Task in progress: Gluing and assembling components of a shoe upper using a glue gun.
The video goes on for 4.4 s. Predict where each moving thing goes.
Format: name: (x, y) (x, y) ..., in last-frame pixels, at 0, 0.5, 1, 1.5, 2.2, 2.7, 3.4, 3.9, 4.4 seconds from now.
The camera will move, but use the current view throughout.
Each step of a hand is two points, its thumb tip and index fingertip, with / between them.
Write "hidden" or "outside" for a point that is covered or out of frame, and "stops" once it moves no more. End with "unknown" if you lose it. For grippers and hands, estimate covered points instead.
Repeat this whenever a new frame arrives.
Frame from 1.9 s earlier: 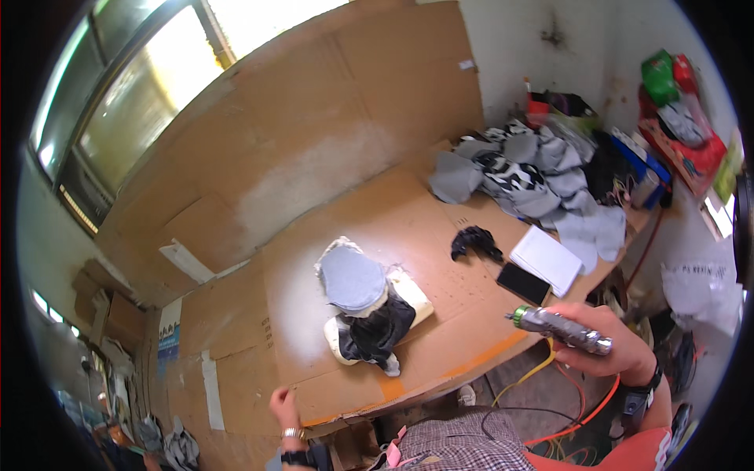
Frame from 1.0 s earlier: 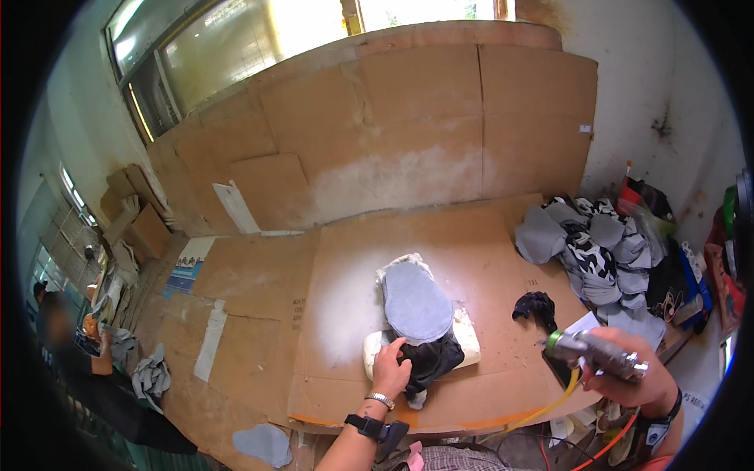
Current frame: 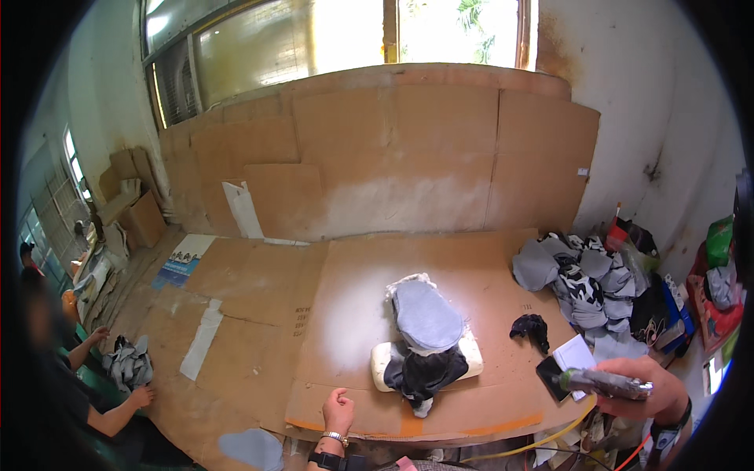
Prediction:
metal glue spray gun: (606, 384) (616, 365) (596, 363) (532, 402) (493, 404) (507, 367) stops
gray fabric shoe upper: (426, 314) (426, 314) (431, 310) (323, 335) (248, 409) stops
stack of gray fabric shoe uppers: (534, 265) (534, 265) (534, 265) (534, 265) (534, 265) (534, 265) (529, 277) (549, 282) (407, 363)
left hand: (350, 400)/(346, 392) (414, 355)/(411, 354) (428, 330)/(427, 334) (289, 329)/(291, 333) (280, 418)/(283, 417) (262, 429)/(271, 431) (312, 422)/(320, 419) (326, 406)/(333, 403) (357, 383)/(386, 374)
right hand: (600, 410)/(592, 376) (612, 391)/(606, 360) (589, 386)/(588, 353) (526, 423)/(523, 392) (489, 421)/(482, 395) (500, 358)/(505, 347) (544, 284)/(552, 278) (564, 283)/(563, 268) (455, 359)/(441, 326)

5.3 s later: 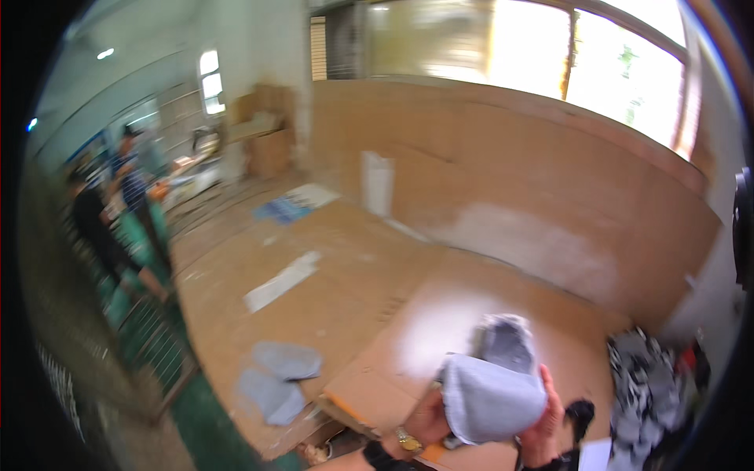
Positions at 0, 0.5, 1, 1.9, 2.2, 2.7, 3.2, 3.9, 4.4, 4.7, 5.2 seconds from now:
stack of gray fabric shoe uppers: (492, 398) (423, 389) (377, 403) (478, 440) (515, 433) (547, 411) (524, 362) (528, 314) (508, 367) stops
left hand: (446, 385)/(468, 380) (369, 387)/(382, 383) (352, 407)/(364, 399) (436, 431)/(461, 411) (485, 436)/(501, 411) (496, 410)/(503, 404) (475, 377)/(493, 368) (479, 310)/(484, 295) (472, 378)/(468, 371) (470, 377)/(468, 375) (476, 379)/(470, 380)
right hand: (545, 390)/(539, 368) (447, 381)/(443, 349) (405, 390)/(405, 357) (532, 414)/(525, 405) (567, 408)/(560, 401) (596, 379)/(596, 373) (562, 323)/(555, 317) (573, 301)/(566, 287) (533, 365)/(533, 363) (539, 362)/(534, 356) (514, 339)/(515, 330)

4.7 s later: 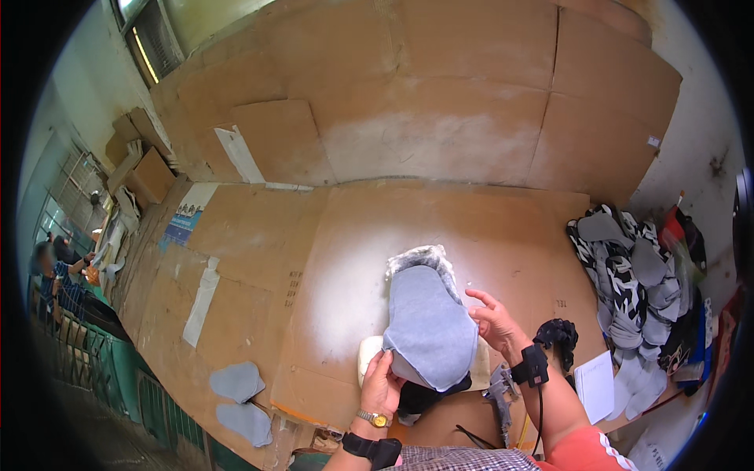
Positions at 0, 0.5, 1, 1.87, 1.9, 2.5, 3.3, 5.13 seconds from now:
metal glue spray gun: (500, 392) (500, 392) (500, 392) (500, 392) (500, 392) (505, 380) outside outside
left hand: (388, 353)/(390, 345) (396, 354)/(396, 350) (389, 356)/(382, 352) (385, 354)/(373, 337) (387, 354)/(376, 336) (378, 343)/(371, 322) (311, 400)/(306, 380) (321, 393)/(321, 386)
right hand: (472, 307)/(467, 295) (429, 285)/(430, 268) (433, 277)/(425, 259) (442, 335)/(439, 320) (441, 333)/(438, 318) (490, 404)/(505, 382) outside outside

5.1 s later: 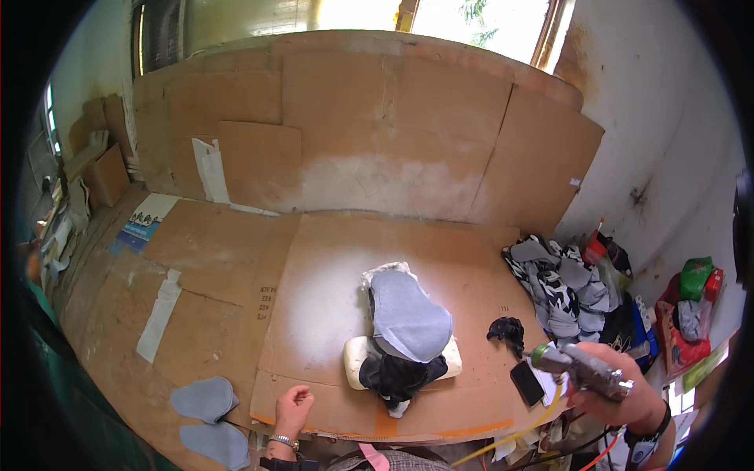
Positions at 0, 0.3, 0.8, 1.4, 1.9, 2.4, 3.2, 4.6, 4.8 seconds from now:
metal glue spray gun: (583, 370) (610, 379) (600, 365) (614, 376) (622, 359) (630, 366) (561, 419) outside outside
gray fabric shoe upper: hidden hidden hidden hidden hidden (408, 317) (209, 320) hidden hidden
left hand: (310, 397)/(308, 391) (346, 388)/(343, 373) (409, 398)/(407, 375) (363, 407)/(359, 403) (374, 394)/(373, 389) (407, 361)/(405, 367) (222, 336)/(224, 333) (381, 337)/(392, 328) (366, 331)/(375, 317)
right hand: (577, 404)/(572, 362) (601, 408)/(597, 372) (589, 398)/(590, 350) (612, 410)/(604, 365) (622, 392)/(616, 348) (632, 397)/(624, 353) (557, 448)/(558, 409) outside outside

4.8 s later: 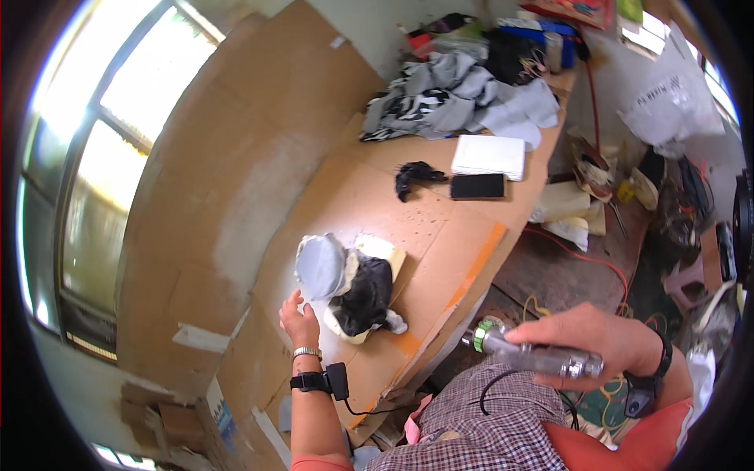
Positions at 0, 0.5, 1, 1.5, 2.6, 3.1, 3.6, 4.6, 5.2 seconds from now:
metal glue spray gun: (536, 354) (402, 384) (258, 218) (248, 190) (282, 208) (312, 160) (330, 229) (428, 387) (372, 264)
gray fabric shoe upper: hidden hidden hidden hidden hidden hidden (305, 343) outside outside
left hand: (307, 307)/(300, 294) (308, 371)/(311, 373) (351, 297)/(336, 287) (371, 284)/(351, 276) (358, 343)/(355, 340) (371, 315)/(368, 311) (300, 370)/(302, 366) outside outside
right hand: (544, 384)/(511, 335) (431, 416)/(361, 364) (285, 248)/(247, 222) (265, 218)/(241, 193) (312, 238)/(271, 215) (337, 201)/(308, 159) (347, 267)/(328, 218) (449, 402)/(396, 373) (404, 302)/(350, 247)

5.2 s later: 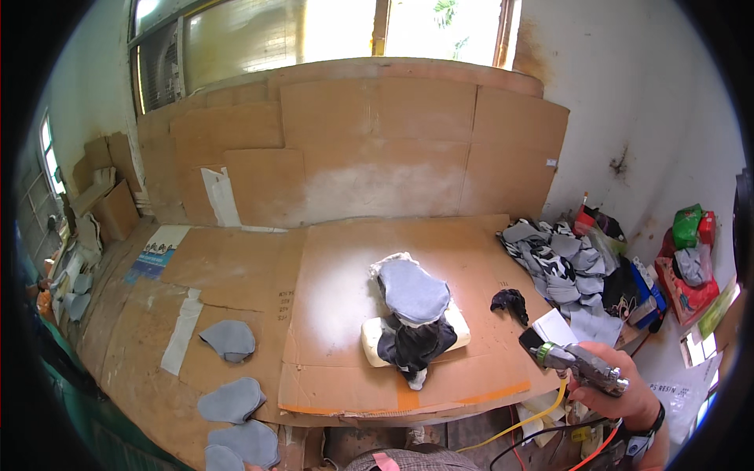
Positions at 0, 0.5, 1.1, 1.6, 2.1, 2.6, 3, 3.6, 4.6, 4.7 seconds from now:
metal glue spray gun: (581, 365) (552, 303) (567, 366) (581, 310) (593, 291) (588, 283) (522, 328) (441, 387) (584, 394) (578, 372)
gray fabric shoe upper: hidden hidden hidden hidden hidden (414, 285) (283, 343) (176, 424) hidden hidden
left hand: (246, 452)/(246, 453) (244, 437)/(235, 440) (254, 399)/(238, 393) (259, 395)/(250, 388) (375, 354)/(374, 349) (405, 312)/(403, 317) (250, 348)/(254, 351) (201, 421)/(205, 421) (280, 373)/(275, 364) (311, 355)/(308, 348)
right hand: (576, 391)/(578, 349) (552, 333)/(540, 297) (567, 393)/(553, 352) (583, 336)/(568, 297) (598, 316)/(581, 282) (588, 307)/(580, 278) (530, 350)/(515, 317) (442, 415)/(433, 371) (571, 416)/(583, 378) (568, 392)/(577, 359)

